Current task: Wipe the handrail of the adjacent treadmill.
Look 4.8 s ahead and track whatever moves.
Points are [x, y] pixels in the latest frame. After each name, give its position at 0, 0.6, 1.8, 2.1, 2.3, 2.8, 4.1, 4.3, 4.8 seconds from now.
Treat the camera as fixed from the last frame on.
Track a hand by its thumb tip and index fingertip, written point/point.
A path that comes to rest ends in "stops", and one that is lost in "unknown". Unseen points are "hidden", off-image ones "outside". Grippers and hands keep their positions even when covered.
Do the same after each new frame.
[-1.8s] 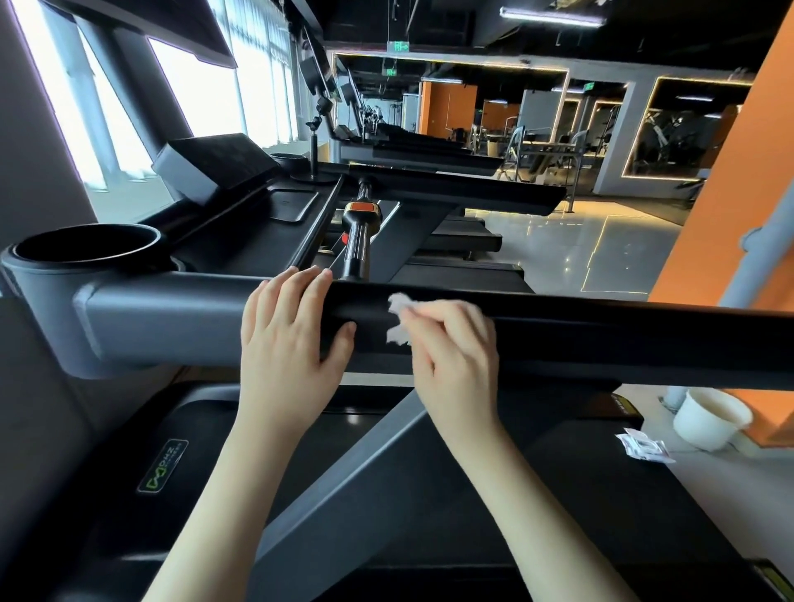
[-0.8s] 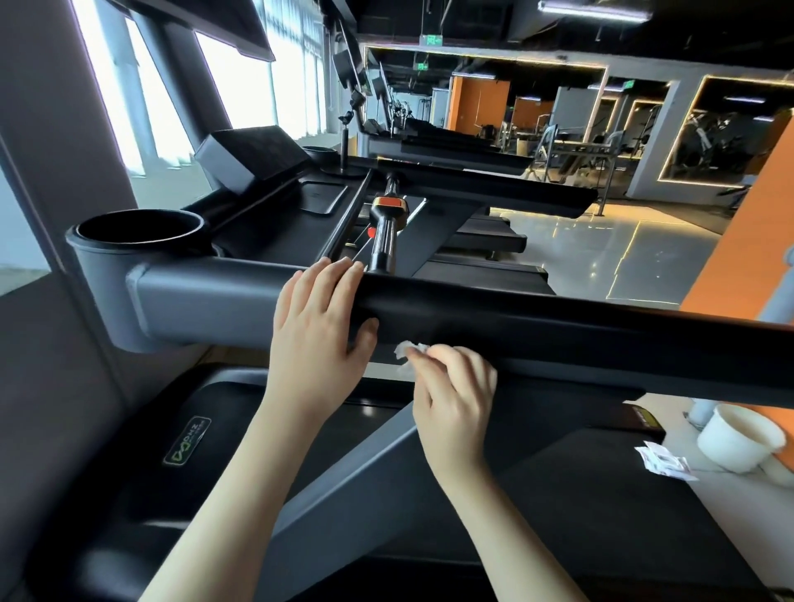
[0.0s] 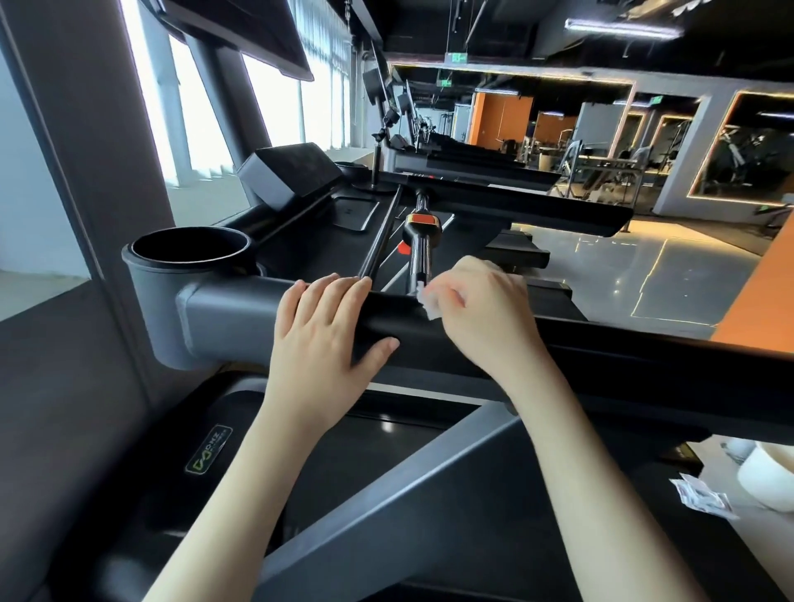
small white wet wipe: [431, 302] [430, 293] [426, 375] [429, 379] [454, 365] [427, 314] [435, 319] [399, 362] [422, 367]
left hand: [391, 333]/[358, 286] [390, 330]/[357, 284] [374, 333]/[357, 284] [373, 333]/[358, 283] [373, 334]/[359, 283] [355, 323]/[343, 283] [329, 311]/[320, 275] stops
right hand: [448, 280]/[428, 310] [446, 285]/[430, 310] [437, 375]/[432, 373] [443, 376]/[434, 374] [473, 362]/[461, 358] [449, 303]/[430, 293] [452, 314]/[442, 308] [427, 362]/[411, 359] [445, 369]/[435, 363]

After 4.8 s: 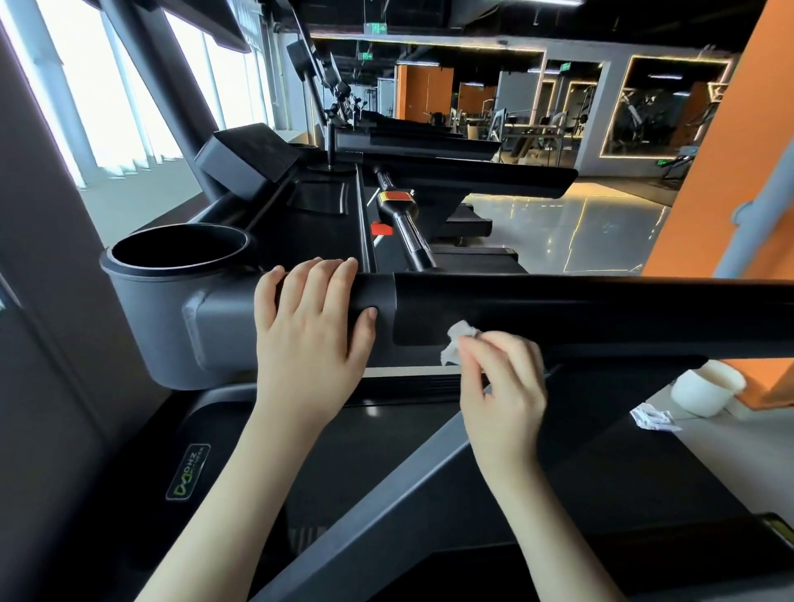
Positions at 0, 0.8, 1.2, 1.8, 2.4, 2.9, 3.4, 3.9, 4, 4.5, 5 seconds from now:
small white wet wipe: [458, 343] [415, 283] [396, 263] [407, 267] [394, 319] [427, 344] [379, 353] [378, 284] [370, 276] [355, 269] [336, 265]
left hand: [362, 299]/[339, 263] [362, 301]/[341, 265] [361, 300]/[342, 266] [353, 303]/[316, 263] [351, 306]/[316, 267] [329, 315]/[309, 264] [306, 327]/[294, 266] [295, 334]/[286, 269] [294, 335]/[287, 270] [273, 333]/[252, 273] [274, 334]/[249, 272]
right hand: [482, 340]/[471, 336] [439, 270]/[417, 258] [411, 255]/[428, 265] [418, 254]/[405, 250] [414, 319]/[412, 334] [448, 349]/[438, 354] [392, 359]/[386, 360] [405, 283]/[391, 277] [392, 269]/[377, 265] [377, 252]/[358, 271] [365, 255]/[348, 276]

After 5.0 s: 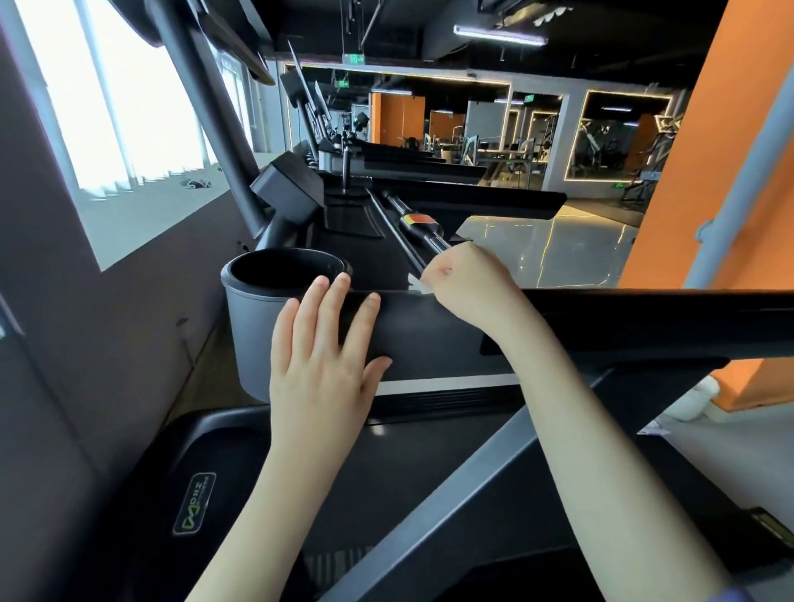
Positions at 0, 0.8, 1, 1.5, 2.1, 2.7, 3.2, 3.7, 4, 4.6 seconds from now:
small white wet wipe: [418, 284] [426, 365] [459, 349] [421, 360] [442, 293] [405, 281] [398, 293] [401, 355] [391, 362] [399, 297]
left hand: [369, 349]/[354, 292] [366, 354]/[322, 287] [362, 353]/[322, 289] [355, 350]/[322, 288] [344, 346]/[300, 278] [345, 347]/[302, 278] [338, 352]/[297, 281] [321, 339]/[291, 275] [311, 333]/[283, 279] [309, 333]/[266, 277]
right hand: [445, 275]/[431, 294] [458, 361]/[436, 362] [487, 339]/[468, 342] [444, 358]/[431, 354] [472, 289]/[450, 279] [423, 270]/[410, 285] [416, 283]/[398, 288] [427, 349]/[410, 352] [412, 361]/[398, 357] [425, 291]/[404, 284]

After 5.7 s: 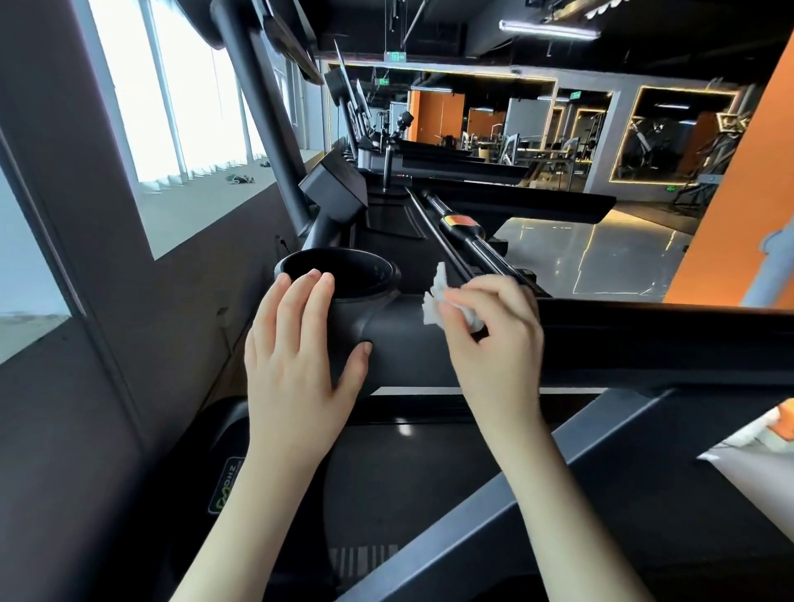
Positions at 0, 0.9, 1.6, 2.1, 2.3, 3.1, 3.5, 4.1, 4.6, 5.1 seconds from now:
small white wet wipe: [440, 302] [414, 365] [357, 356] [405, 360] [356, 378] [404, 291] [423, 304] [422, 375] [421, 301] [461, 291]
left hand: [355, 336]/[314, 276] [320, 327]/[321, 272] [311, 327]/[312, 273] [308, 327]/[312, 271] [308, 329]/[312, 273] [320, 328]/[309, 274] [339, 326]/[306, 273] [356, 324]/[305, 280] [360, 328]/[318, 272] [375, 331]/[350, 279]
right hand: [454, 299]/[447, 299] [434, 365]/[422, 362] [386, 351]/[371, 342] [416, 371]/[410, 366] [369, 385]/[361, 383] [426, 291]/[411, 298] [448, 311]/[434, 295] [437, 379]/[426, 375] [449, 301]/[425, 297] [483, 279]/[464, 289]

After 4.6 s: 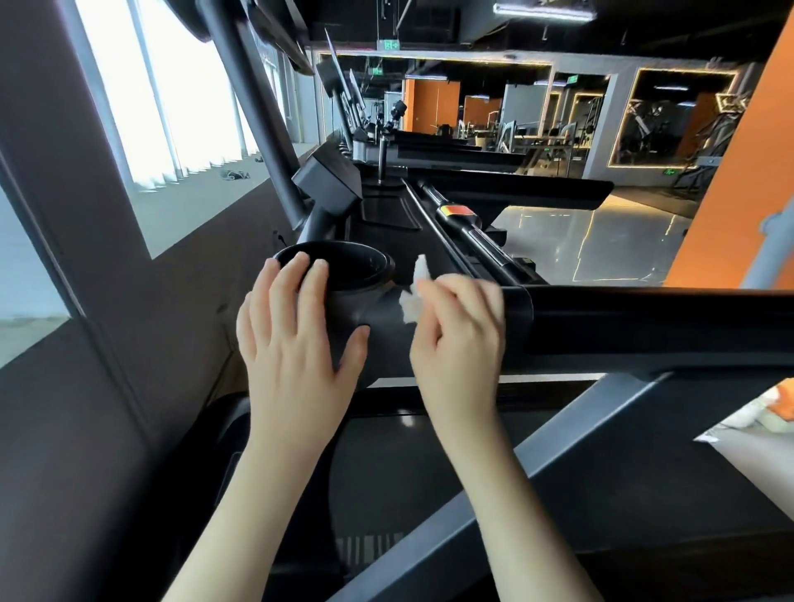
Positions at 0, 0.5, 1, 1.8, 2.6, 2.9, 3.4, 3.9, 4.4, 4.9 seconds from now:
small white wet wipe: [416, 292] [456, 280] [449, 345] [449, 356] [480, 291] [475, 336] [521, 333] [536, 296] [517, 327] [541, 348]
left hand: [355, 320]/[311, 265] [370, 322]/[343, 271] [376, 317]/[342, 271] [378, 322]/[363, 267] [422, 332]/[422, 285] [428, 333]/[427, 289] [425, 336]/[425, 289] [451, 327]/[442, 281] [482, 321]/[456, 283] [482, 322]/[455, 284]
right hand: [443, 290]/[420, 287] [476, 267]/[459, 278] [468, 345]/[452, 346] [465, 357]/[452, 348] [505, 300]/[485, 289] [494, 348]/[484, 328] [539, 349]/[527, 335] [558, 314]/[541, 291] [540, 340]/[526, 326] [561, 358]/[548, 345]

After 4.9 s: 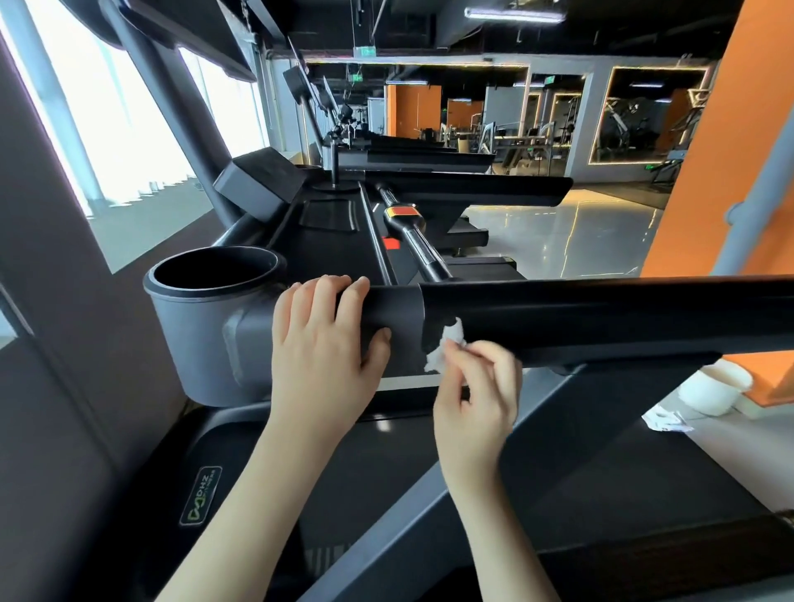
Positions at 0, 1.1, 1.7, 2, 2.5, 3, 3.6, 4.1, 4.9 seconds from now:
small white wet wipe: [445, 346] [466, 285] [509, 339] [514, 350] [500, 327] [517, 290] [563, 315] [525, 338] [559, 286]
left hand: [373, 324]/[350, 285] [418, 314]/[384, 286] [414, 316]/[381, 289] [415, 316]/[382, 289] [430, 310]/[380, 290] [472, 327]/[441, 279] [471, 324]/[439, 280] [472, 324]/[439, 280] [531, 322]/[497, 283]
right hand: [465, 356]/[451, 343] [489, 288]/[464, 277] [511, 347]/[507, 330] [515, 363]/[518, 345] [517, 338]/[509, 317] [546, 297]/[522, 283] [575, 333]/[567, 313] [539, 347]/[532, 328] [581, 291]/[555, 278]

